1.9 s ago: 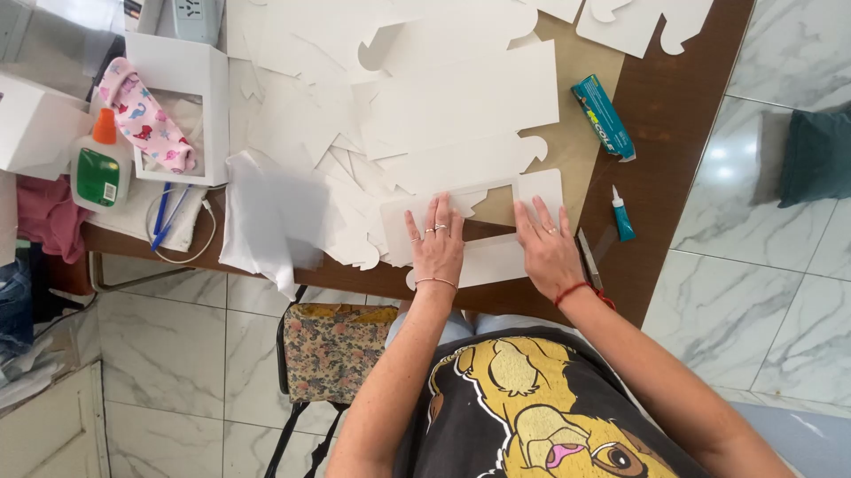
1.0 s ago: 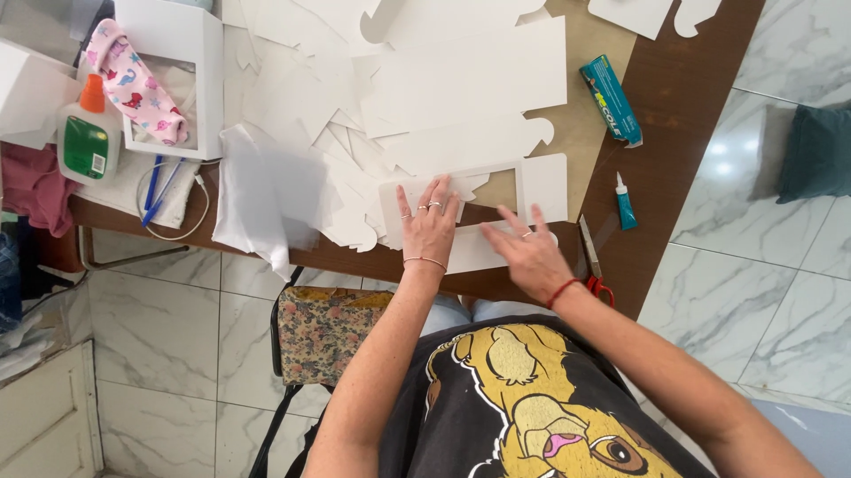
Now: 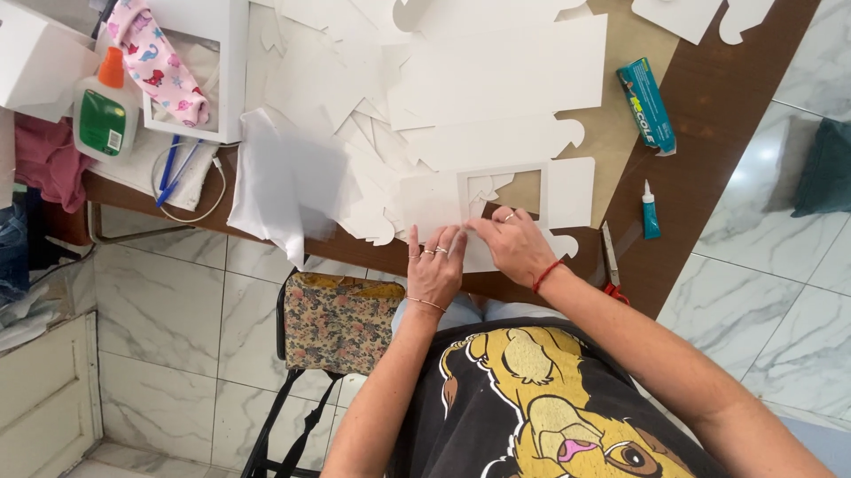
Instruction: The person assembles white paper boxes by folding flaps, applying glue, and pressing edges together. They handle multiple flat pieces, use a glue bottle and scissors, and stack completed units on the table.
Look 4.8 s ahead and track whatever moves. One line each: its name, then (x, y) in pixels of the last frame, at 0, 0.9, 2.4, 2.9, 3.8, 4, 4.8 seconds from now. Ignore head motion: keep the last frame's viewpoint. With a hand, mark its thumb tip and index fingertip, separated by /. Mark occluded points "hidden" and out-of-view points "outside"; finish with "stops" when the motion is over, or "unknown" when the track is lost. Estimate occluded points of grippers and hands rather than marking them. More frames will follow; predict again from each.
white die-cut box blank with window: (492, 126) (492, 126) (492, 126) (490, 128) (479, 62) outside outside
left hand: (461, 247)/(466, 233) (463, 213)/(462, 211) (467, 231)/(469, 196) (424, 216)/(395, 205) (399, 162)/(388, 148) outside (592, 32)/(580, 19)
right hand: (479, 231)/(468, 224) (489, 191)/(474, 174) (566, 189)/(554, 174) (603, 206)/(611, 194) (692, 161)/(658, 143) (714, 111)/(667, 92) (582, 161)/(571, 154)

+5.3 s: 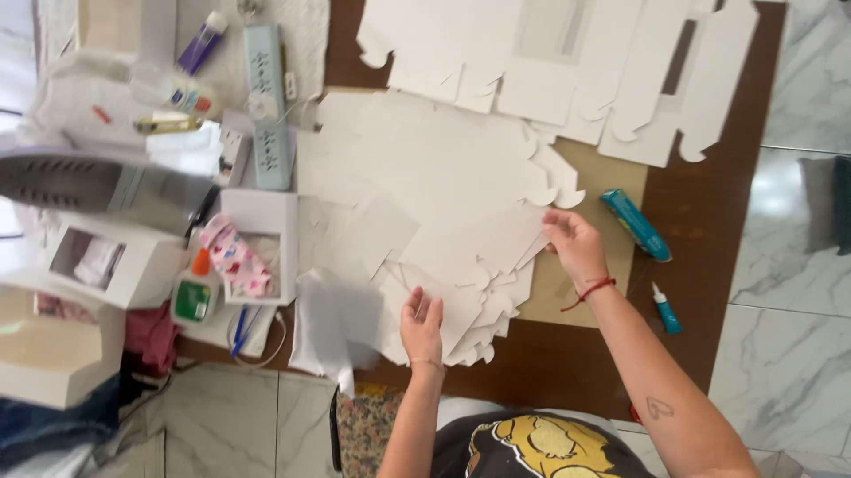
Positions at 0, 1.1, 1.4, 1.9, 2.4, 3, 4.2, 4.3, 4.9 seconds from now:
white die-cut box blank with window: (445, 226) (573, 270) (528, 283) (520, 277) stops
clear plastic window sheet: hidden hidden hidden (370, 314) (390, 313) (471, 318) stops
small teal glue tube with white nozzle: (665, 311) (665, 311) (665, 311) (665, 311) (665, 311) (665, 311) (685, 317) (700, 320) (736, 351)
left hand: (440, 300)/(418, 290) (419, 315)/(409, 299) (442, 353)/(435, 336) (400, 343)/(365, 326) (421, 355)/(378, 326) (387, 354)/(388, 348) (534, 341)/(542, 331) (616, 383)/(628, 356) (682, 339)/(694, 289)
right hand: (546, 228)/(548, 214) (692, 213)/(694, 203) (614, 225)/(619, 217) (595, 324)/(592, 304) (596, 360)/(591, 344) (640, 356)/(637, 344) (682, 324)/(693, 316) (694, 327)/(706, 319) (734, 349)/(745, 342)

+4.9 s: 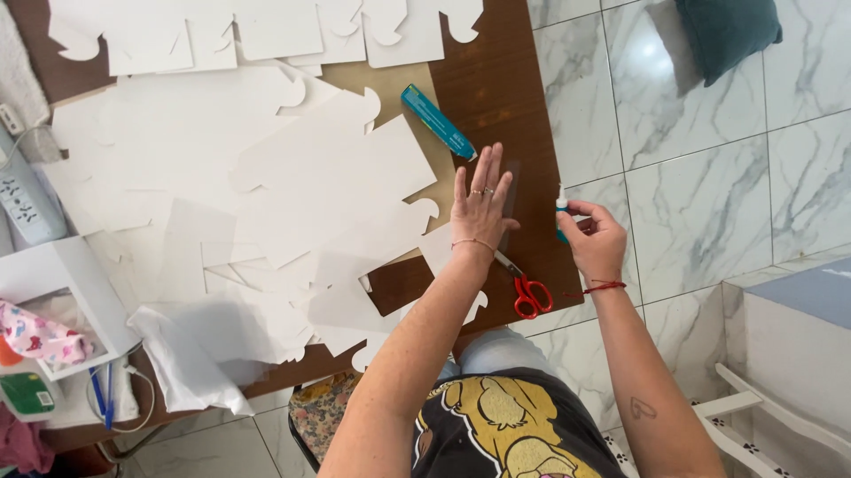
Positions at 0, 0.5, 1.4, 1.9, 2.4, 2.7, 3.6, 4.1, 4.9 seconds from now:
clear plastic window sheet: (346, 289) (346, 289) (338, 289) (334, 291) (347, 291) (362, 279) (395, 267) (364, 257) (302, 264)
small teal glue tube with white nozzle: (561, 218) (533, 185) (521, 190) (523, 198) stops
left hand: (518, 226)/(510, 173) (428, 281)/(413, 260) (360, 335)/(309, 324) (346, 331)/(312, 334) (319, 308)/(292, 310) (320, 327)/(314, 331) (368, 326)/(359, 318) (370, 318)/(367, 300) (280, 349)/(278, 340)
right hand: (559, 216)/(568, 205) (529, 192)/(533, 181) (513, 199)/(526, 188) (490, 313)/(492, 301) (394, 291)/(400, 280) (395, 291)/(395, 281) (416, 244)/(411, 237) (417, 289)/(419, 283) (528, 304)/(532, 275)

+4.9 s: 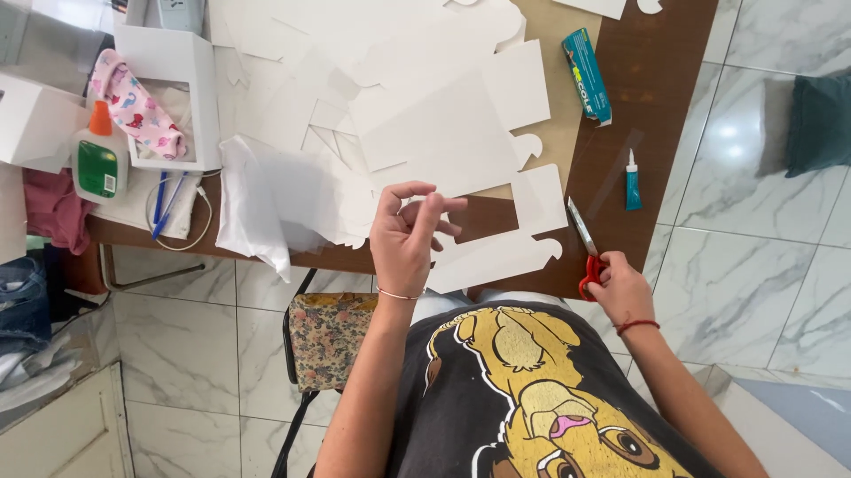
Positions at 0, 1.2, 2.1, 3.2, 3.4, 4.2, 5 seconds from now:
clear plastic window sheet: (449, 143) (439, 91) (441, 89) (481, 129) (490, 136) (712, 203) (572, 139)
red-handled scissors: (590, 259) (519, 229) (524, 225) (565, 209) (587, 200) (715, 304) (657, 332)
left hand: (437, 196)/(428, 191) (454, 160)/(401, 124) (459, 159)/(407, 121) (518, 184)/(474, 139) (534, 195)/(494, 145) (699, 275)/(680, 229) (564, 202)/(546, 171)
right hand: (588, 287)/(604, 261) (494, 286)/(493, 241) (497, 281)/(496, 236) (521, 238)/(529, 234) (536, 222)/(543, 220) (659, 301)/(658, 312) (655, 386)/(601, 336)

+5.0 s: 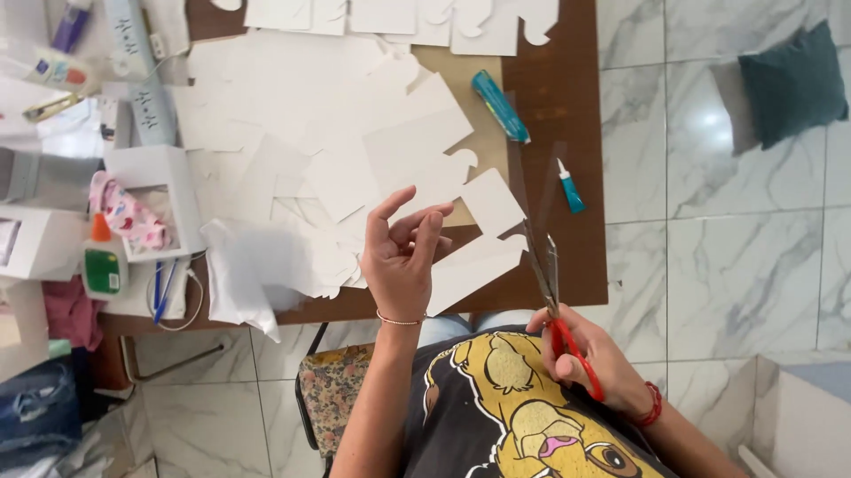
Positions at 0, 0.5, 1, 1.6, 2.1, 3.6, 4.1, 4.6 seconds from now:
clear plastic window sheet: (423, 166) (392, 176) (387, 172) (422, 191) (443, 201) (436, 234) (430, 220) (440, 230)
red-handled scissors: (555, 315) (464, 267) (449, 262) (444, 253) (449, 234) (521, 251) (476, 255) (405, 262)
left hand: (431, 217)/(412, 195) (411, 220)/(386, 203) (403, 220)/(380, 204) (433, 234)/(411, 214) (455, 242)/(437, 220) (413, 256)/(408, 259) (435, 248)/(430, 250) (417, 268)/(408, 263)
right hand: (559, 365)/(529, 332) (498, 326)/(495, 296) (485, 316)/(492, 299) (485, 296)/(487, 288) (492, 281)/(495, 269) (548, 278)/(559, 253) (463, 239)/(466, 220) (476, 223)/(480, 215)

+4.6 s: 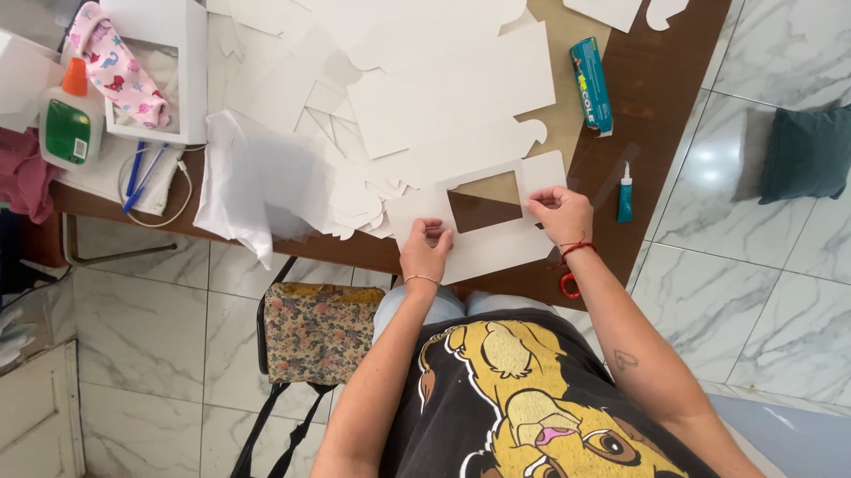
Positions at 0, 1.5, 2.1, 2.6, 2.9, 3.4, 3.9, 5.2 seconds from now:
clear plastic window sheet: (485, 199) (484, 203) (484, 202) (484, 202) (484, 199) (481, 191) (412, 225) (410, 231)
left hand: (449, 232)/(440, 224) (452, 238)/(435, 236) (451, 237)/(437, 236) (435, 224)/(431, 213) (447, 229)/(435, 210) (462, 208)/(463, 195) (392, 244)/(407, 225) (384, 234)/(387, 249)
right hand: (527, 203)/(533, 195) (527, 208)/(531, 202) (526, 207)/(530, 202) (526, 207)/(530, 202) (526, 206)/(530, 201) (524, 206)/(528, 200) (424, 283)/(411, 260) (631, 193)/(643, 190)

